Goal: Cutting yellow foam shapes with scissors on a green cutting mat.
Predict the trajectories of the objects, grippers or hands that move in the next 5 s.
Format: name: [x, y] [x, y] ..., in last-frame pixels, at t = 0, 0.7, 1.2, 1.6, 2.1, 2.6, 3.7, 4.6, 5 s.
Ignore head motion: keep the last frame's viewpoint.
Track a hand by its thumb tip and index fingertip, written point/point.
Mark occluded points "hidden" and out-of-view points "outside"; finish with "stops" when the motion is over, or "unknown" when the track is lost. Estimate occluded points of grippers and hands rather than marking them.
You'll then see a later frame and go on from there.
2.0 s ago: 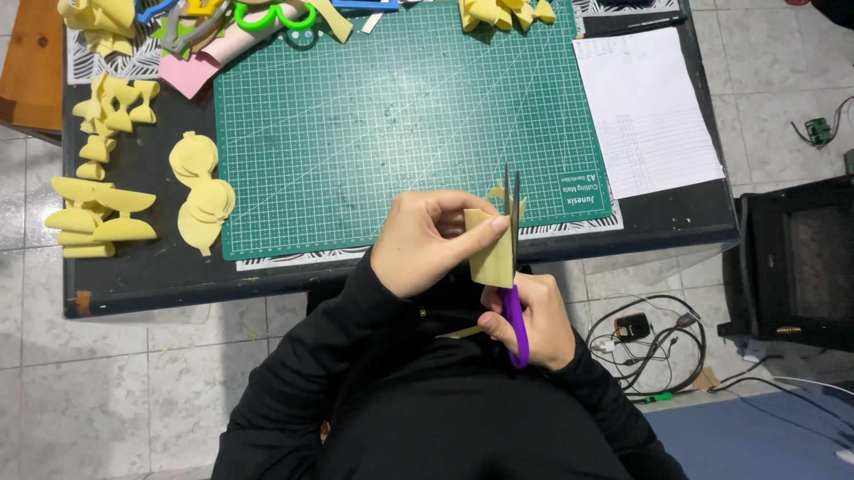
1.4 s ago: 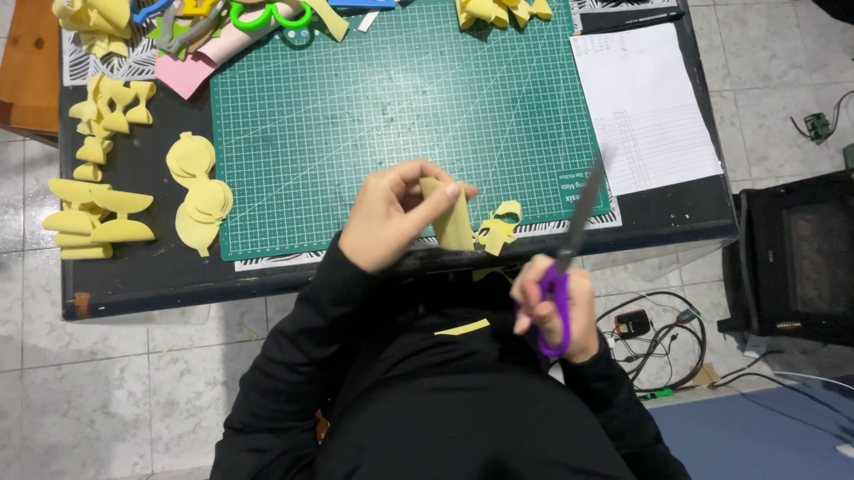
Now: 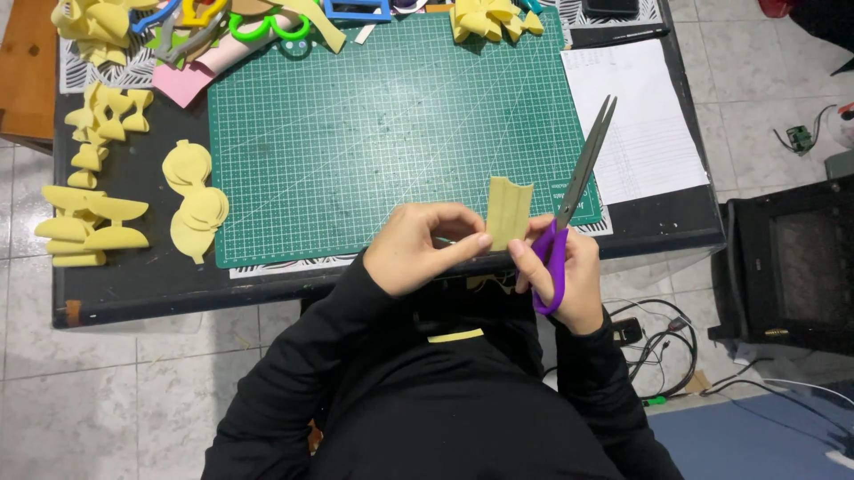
purple-handled scissors: [563, 220] [522, 293] [507, 278] [510, 280] [514, 284] [516, 282] [513, 278] stops
yellow foam piece: [507, 213] [501, 179] [512, 193] [514, 196] [520, 199] [520, 200] [517, 204] [517, 213] [513, 213]
left hand: [484, 242]/[488, 235] [484, 209]/[484, 205] [492, 217]/[495, 217] [494, 222]/[497, 221] [498, 224]/[499, 224] [501, 225]/[501, 226] [497, 227]/[497, 227] [498, 215]/[498, 215] [498, 215]/[498, 215]
right hand: [511, 244]/[520, 234] [497, 343]/[494, 317] [473, 331]/[483, 310] [474, 331]/[487, 311] [477, 341]/[490, 316] [476, 334]/[495, 320] [473, 333]/[495, 319] [473, 329]/[494, 312] [469, 319]/[498, 319]

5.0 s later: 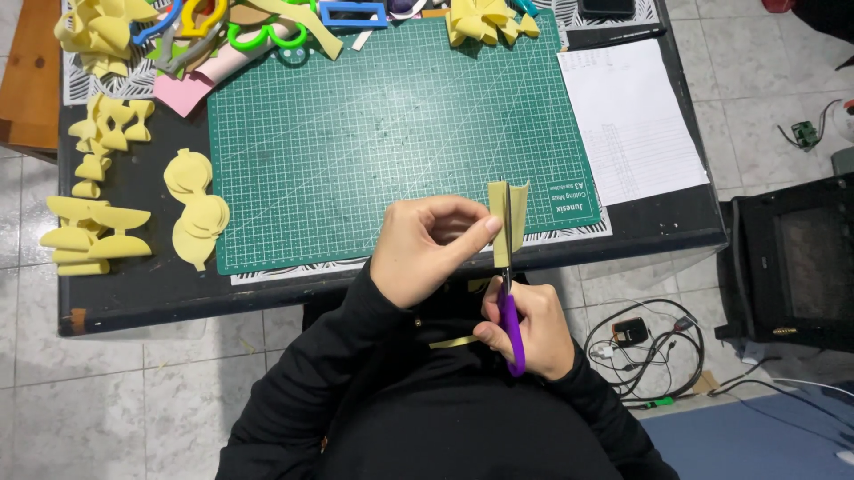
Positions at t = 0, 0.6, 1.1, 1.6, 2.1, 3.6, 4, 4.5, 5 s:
purple-handled scissors: [508, 280] [506, 279] [506, 276] [505, 271] [502, 263] [498, 254] [514, 252] [523, 252] [556, 205]
yellow foam piece: [508, 221] [510, 232] [506, 229] [512, 241] [506, 231] [442, 194] [442, 194] [448, 195] [483, 225]
narrow yellow foam strip: hidden hidden hidden hidden [497, 253] [185, 201] hidden hidden hidden
left hand: [492, 224]/[493, 224] [494, 222]/[492, 222] [492, 221]/[490, 220] [495, 224]/[492, 222] [490, 217]/[488, 216] [164, 173]/[158, 174] [231, 162]/[185, 137] [442, 207]/[426, 193] [476, 243]/[478, 219]
right hand: [466, 327]/[496, 326] [468, 337]/[488, 317] [464, 325]/[490, 327] [468, 324]/[487, 309] [466, 310]/[494, 313] [469, 285]/[479, 295] [479, 284]/[490, 288] [484, 285]/[495, 280] [513, 224]/[513, 219]

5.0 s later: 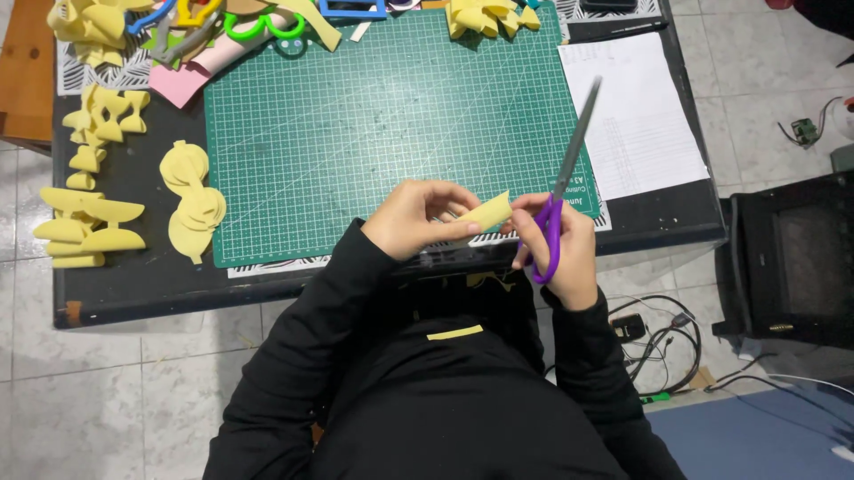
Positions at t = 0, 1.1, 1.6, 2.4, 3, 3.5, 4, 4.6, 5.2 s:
purple-handled scissors: [559, 195] [559, 204] [507, 283] [511, 273] stops
yellow foam piece: [486, 215] [514, 196] [503, 177] [511, 191] [515, 192] [512, 195] [512, 199] [509, 200] [514, 216]
left hand: [479, 233]/[480, 208] [497, 223]/[496, 217] [492, 211]/[491, 208] [501, 225]/[501, 221] [503, 225]/[501, 222] [500, 220]/[498, 216] [499, 223]/[498, 221] [496, 208]/[495, 207] [501, 223]/[498, 223]
right hand: [516, 213]/[515, 209] [506, 230]/[513, 225] [476, 337]/[480, 312] [475, 324]/[488, 307] [475, 325]/[496, 316] [471, 324]/[492, 316] [474, 325]/[493, 314] stops

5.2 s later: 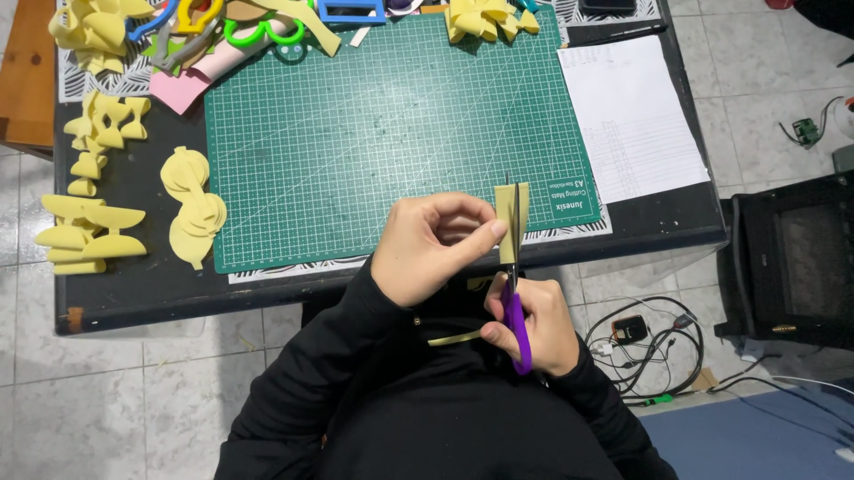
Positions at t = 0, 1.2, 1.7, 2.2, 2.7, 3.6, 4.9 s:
purple-handled scissors: [514, 280] [512, 274] [511, 263] [488, 237] [492, 259] [520, 254] [552, 229]
yellow foam piece: [511, 221] [512, 237] [512, 237] [486, 209] [450, 188] [450, 188] [492, 224]
narrow yellow foam strip: hidden hidden hidden [476, 212] [333, 201] [193, 214] [193, 214]
left hand: [498, 228]/[495, 229] [499, 222]/[498, 221] [501, 224]/[499, 220] [468, 194]/[468, 192] [333, 188]/[329, 188] [352, 165]/[345, 147] [491, 248]/[484, 246]
right hand: [472, 329]/[498, 321] [469, 320]/[500, 319] [472, 305]/[498, 308] [459, 265]/[476, 283] [470, 297]/[484, 301] [487, 290]/[502, 293] [497, 258]/[503, 255]

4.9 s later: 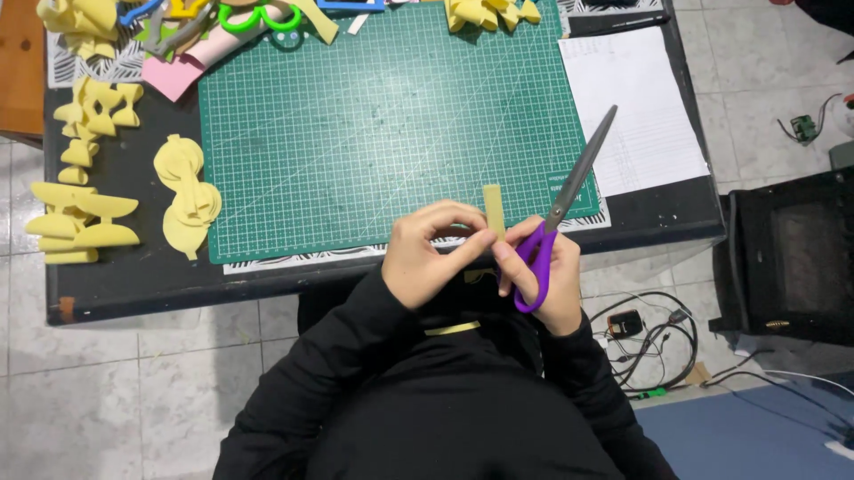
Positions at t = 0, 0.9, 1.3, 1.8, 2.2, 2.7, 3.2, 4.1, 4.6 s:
purple-handled scissors: [555, 219] [568, 217] [567, 221] [506, 263] [508, 263] [510, 267] [498, 273] [602, 256] [555, 250]
yellow foam piece: [495, 213] [489, 196] [472, 219] [476, 226] [478, 225] [476, 227] [466, 233] [502, 238] [498, 246]
left hand: [494, 237]/[487, 235] [498, 225]/[496, 221] [497, 231]/[493, 227] [499, 231]/[493, 234] [498, 232]/[494, 236] [499, 232]/[496, 238] [493, 235]/[488, 236] [507, 252]/[501, 235] [498, 271]/[494, 254]
right hand: [499, 247]/[505, 245] [508, 236]/[508, 237] [520, 250]/[517, 251] [477, 324]/[481, 299] [476, 324]/[483, 299] [475, 317]/[488, 307] [466, 315]/[482, 317] [553, 285]/[550, 277] [506, 272]/[511, 266]

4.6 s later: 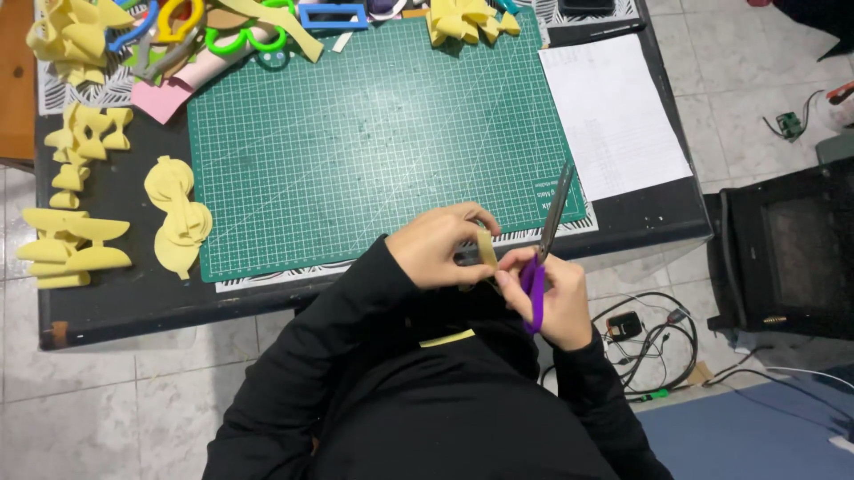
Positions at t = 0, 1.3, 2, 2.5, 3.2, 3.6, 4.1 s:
purple-handled scissors: [543, 252] [493, 275] [499, 281] stops
yellow foam piece: [487, 249] [477, 202] [481, 207] [483, 209] [490, 219] [490, 219] [493, 229]
left hand: [488, 274]/[484, 258] [473, 231]/[470, 229] [479, 236]/[475, 234] [482, 239]/[478, 236] [485, 236]/[483, 234] stops
right hand: [496, 276]/[501, 269] [463, 334]/[479, 311] [464, 335]/[486, 319] [463, 333]/[489, 325] [465, 337]/[488, 319] [464, 331]/[493, 324] [464, 338]/[487, 317]

